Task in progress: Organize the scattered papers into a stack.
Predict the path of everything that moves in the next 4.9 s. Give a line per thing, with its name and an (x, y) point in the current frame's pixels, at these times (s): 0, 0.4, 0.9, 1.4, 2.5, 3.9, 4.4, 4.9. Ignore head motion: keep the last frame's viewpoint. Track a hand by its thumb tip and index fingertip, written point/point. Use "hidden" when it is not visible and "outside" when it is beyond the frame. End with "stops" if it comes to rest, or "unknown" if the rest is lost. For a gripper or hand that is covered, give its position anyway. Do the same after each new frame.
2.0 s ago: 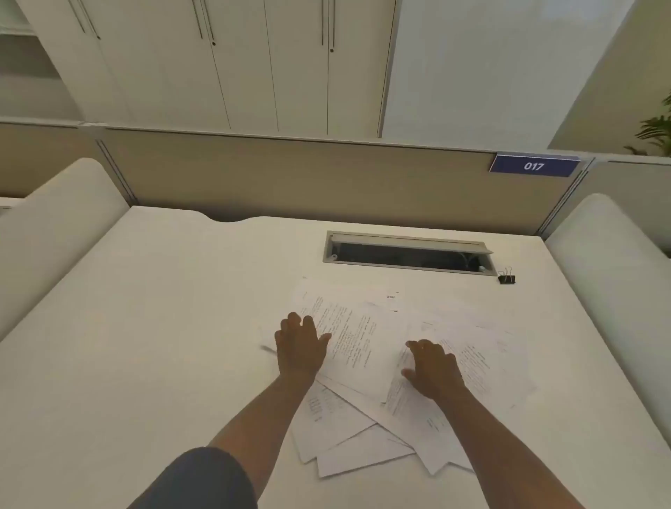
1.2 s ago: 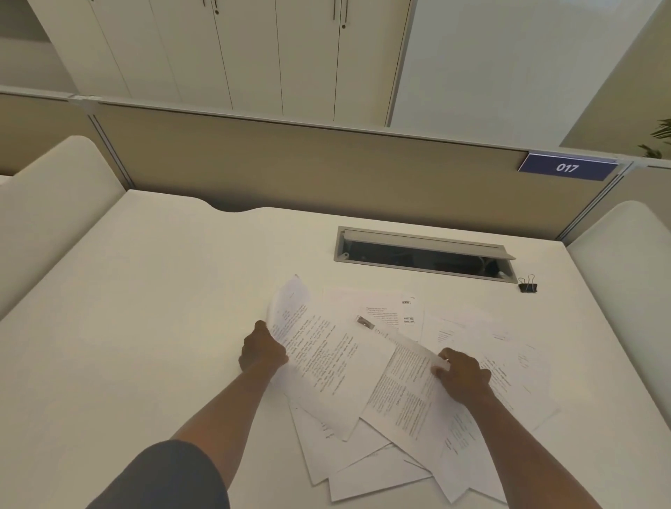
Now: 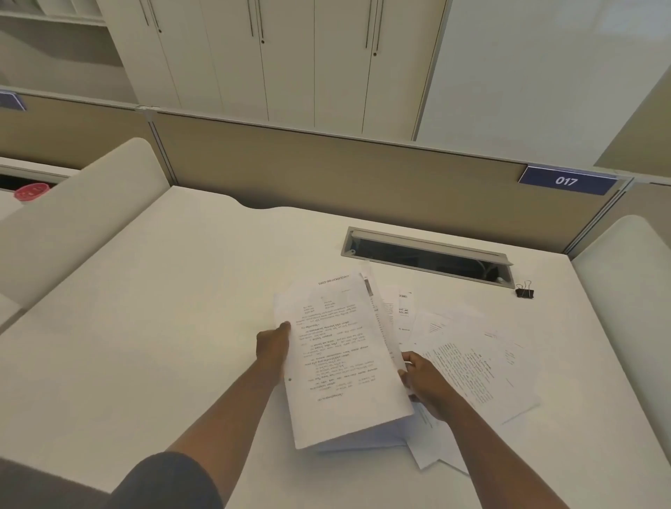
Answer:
stack of printed white papers: (341, 357) (316, 363) (293, 355) (320, 349) (373, 361) (283, 349) (309, 346) (350, 355)
typed white sheets: (467, 376) (467, 376) (467, 376) (448, 388) (431, 367) (330, 329) hidden hidden
left hand: (288, 326)/(289, 336) (281, 352)/(277, 348) (265, 339)/(259, 338) (291, 336)/(291, 334) (337, 336)/(342, 333) (240, 342)/(246, 336) (285, 333)/(280, 333) (317, 344)/(318, 330)
right hand: (398, 368)/(392, 360) (377, 371)/(371, 366) (426, 373)/(465, 379) (454, 405)/(511, 422) (441, 354)/(433, 346) (352, 349)/(353, 336) (358, 347)/(351, 343) (413, 365)/(404, 365)

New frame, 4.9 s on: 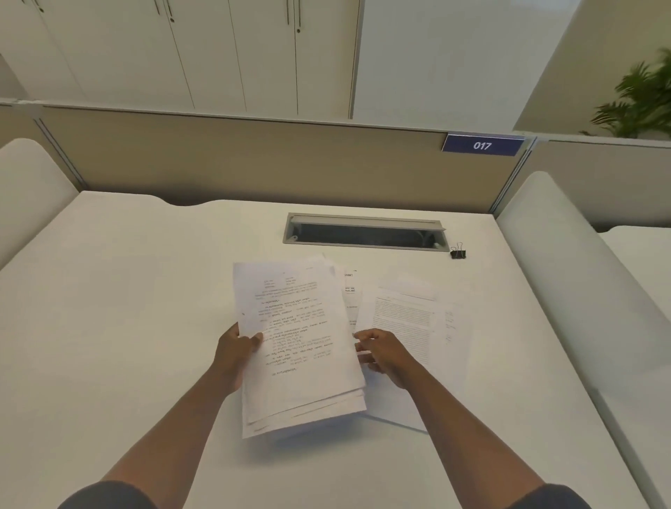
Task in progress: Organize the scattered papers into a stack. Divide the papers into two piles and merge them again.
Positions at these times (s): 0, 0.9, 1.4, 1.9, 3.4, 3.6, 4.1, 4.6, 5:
stack of printed white papers: (299, 341) (305, 341) (300, 337) (322, 323) (319, 299) (321, 298) (307, 302) (254, 315) (233, 321)
white sheets with dense text: (409, 341) (405, 347) (435, 314) (396, 314) hidden hidden hidden hidden hidden
sheets with two-column print: (328, 299) (328, 299) (328, 299) (328, 299) (328, 299) (328, 299) (328, 299) (328, 299) (316, 320)
left hand: (263, 336)/(263, 322) (271, 333)/(269, 324) (267, 328)/(267, 321) (284, 315)/(289, 309) (283, 278)/(281, 272) (286, 293)/(289, 288) (270, 306)/(271, 297) (218, 321)/(219, 310) (197, 324)/(198, 313)
right hand: (360, 338)/(353, 341) (445, 355)/(450, 349) (477, 328)/(479, 333) (419, 325)/(417, 312) (359, 278)/(366, 265) (357, 291)/(360, 278) (348, 300)/(350, 295) (330, 330)/(351, 321) (333, 339)/(345, 332)

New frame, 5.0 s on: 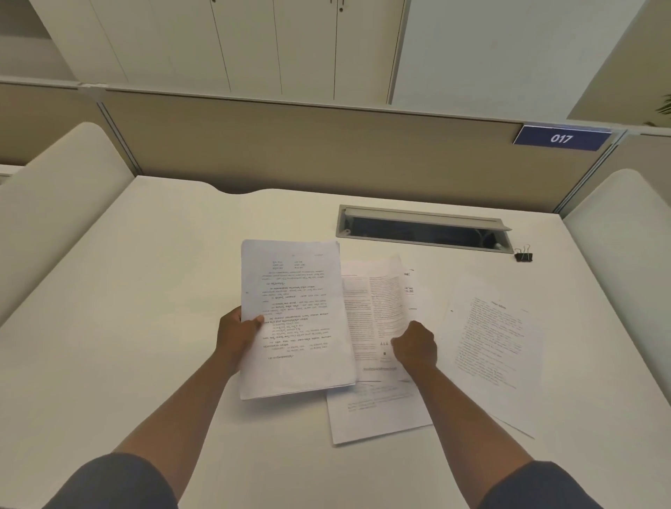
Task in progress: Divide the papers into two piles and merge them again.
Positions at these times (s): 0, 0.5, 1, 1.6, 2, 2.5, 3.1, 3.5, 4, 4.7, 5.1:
stack of printed white papers: (297, 318) (297, 315) (308, 314) (361, 335) (387, 334) (389, 349) (378, 336) (402, 326) (412, 332) (414, 294) (422, 302)
sheets with two-column print: (375, 320) (379, 311) (391, 306) (419, 340) hidden hidden hidden hidden hidden hidden hidden
white sheet with short text lines: (491, 344) (491, 344) (491, 344) (491, 344) (491, 344) (491, 344) (506, 324) (472, 313) hidden hidden hidden
left hand: (262, 319)/(262, 308) (263, 315)/(263, 306) (271, 313)/(275, 304) (334, 332)/(336, 322) (358, 332)/(352, 318) (366, 341)/(360, 331) (352, 334)/(346, 321) (367, 322)/(368, 317) (380, 325)/(378, 312) (378, 288)/(371, 274) (397, 305)/(384, 290)
right hand: (396, 342)/(408, 336) (422, 329)/(422, 323) (417, 329)/(416, 317) (409, 337)/(405, 332) (449, 353)/(443, 343) (508, 372)/(540, 371) (564, 357)/(561, 344) (507, 331)/(497, 321) (468, 329)/(457, 333) (468, 298)/(469, 297) (471, 289)/(471, 282)

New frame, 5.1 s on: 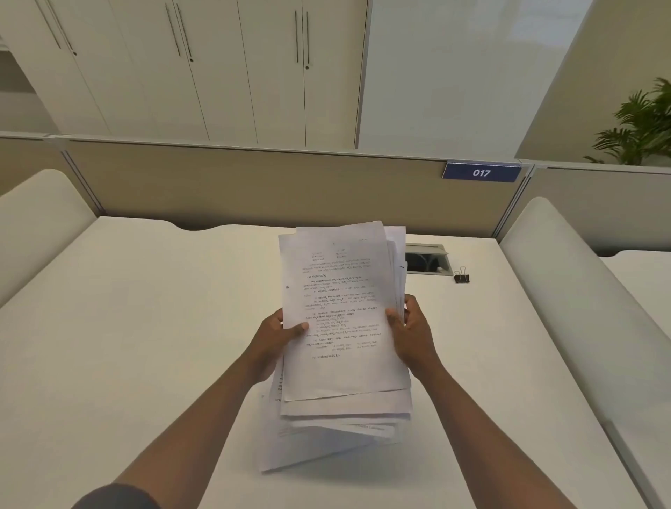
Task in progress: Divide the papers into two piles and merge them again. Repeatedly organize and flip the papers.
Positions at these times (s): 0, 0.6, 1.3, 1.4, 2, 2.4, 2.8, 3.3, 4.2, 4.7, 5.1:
stack of printed white papers: (344, 320) (341, 316) (343, 318) (343, 318) (343, 312) (342, 314) (345, 308) (420, 338) (427, 360) stops
thin stack of printed white papers: (309, 446) (309, 446) (309, 446) (309, 446) (309, 446) (309, 446) (309, 446) (309, 446) (294, 383) (277, 376) (267, 385)
left hand: (315, 323)/(310, 312) (313, 301)/(290, 284) (306, 280)/(297, 260) (302, 278)/(289, 264) (304, 299)/(307, 301) (310, 319)/(311, 313) (304, 322)/(309, 313) (324, 348)/(304, 339) (261, 387)/(251, 378) (242, 386)/(242, 376) (244, 386)/(246, 374)
right hand: (387, 307)/(390, 301) (377, 299)/(388, 287) (384, 286)/(388, 268) (385, 284)/(393, 264) (391, 308)/(382, 309) (379, 325)/(375, 319) (384, 336)/(384, 331) (460, 348)/(458, 341) (419, 362)/(414, 349) (342, 361)/(337, 352) (324, 370)/(327, 363)

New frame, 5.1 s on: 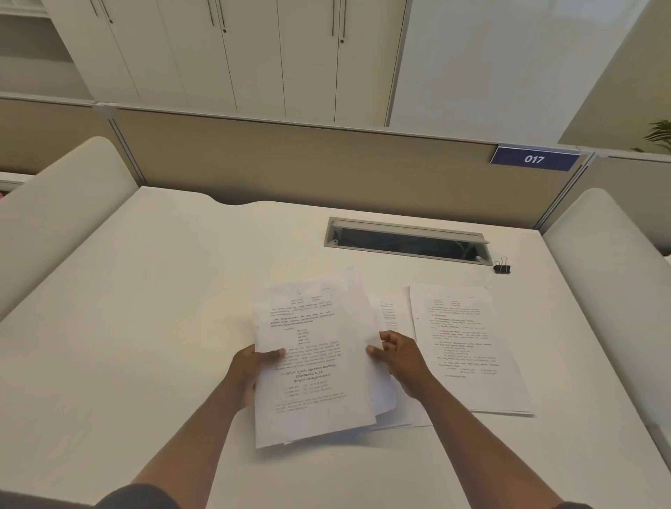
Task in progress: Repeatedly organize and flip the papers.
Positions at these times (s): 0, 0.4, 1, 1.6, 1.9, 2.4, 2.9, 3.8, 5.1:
thin stack of printed white papers: (318, 359) (307, 374) (267, 367) (265, 357) (268, 357) (285, 345) (309, 349) (351, 343) (385, 304)
white sheet with small chart: hidden hidden hidden (369, 324) (394, 308) (406, 320) (419, 296) (416, 286) (372, 303)
left hand: (290, 358)/(289, 348) (283, 365)/(281, 353) (253, 353)/(249, 345) (243, 346)/(238, 338) (244, 345)/(239, 338) (254, 333)/(247, 325) (270, 336)/(261, 332) (316, 323)/(307, 316) (346, 287)/(332, 272)
right hand: (366, 349)/(369, 343) (357, 348)/(372, 362) (365, 367)/(395, 354) (393, 337)/(411, 333) (417, 326)/(429, 329) (438, 333)/(444, 336) (460, 302)/(453, 297) (456, 268)/(450, 280) (407, 289)/(415, 278)

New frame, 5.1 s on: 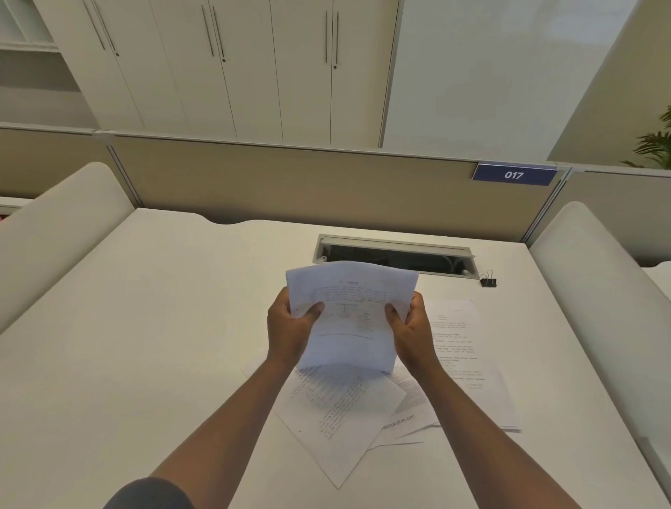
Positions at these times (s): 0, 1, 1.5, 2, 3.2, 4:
thin stack of printed white papers: (349, 318) (277, 342) (259, 365) (258, 368) (293, 363) (281, 373)
white sheet with small chart: (349, 318) (277, 342) (259, 365) (258, 368) hidden hidden
white sheet with sparse text: (338, 411) (338, 411) (318, 357) (324, 303) (291, 361) (279, 372)
printed sheet with two ring pictures: (407, 409) (407, 409) (407, 409) (407, 409) (407, 409) (357, 318)
left hand: (324, 302)/(310, 288) (242, 345)/(241, 335) (223, 367)/(224, 354) (216, 372)/(220, 356) (251, 370)/(253, 350) (236, 379)/(241, 364)
right hand: (383, 303)/(392, 292) (351, 371)/(371, 350) (359, 358)/(366, 352) (392, 316)/(399, 310) (396, 377)/(423, 363) (402, 322)/(399, 316)

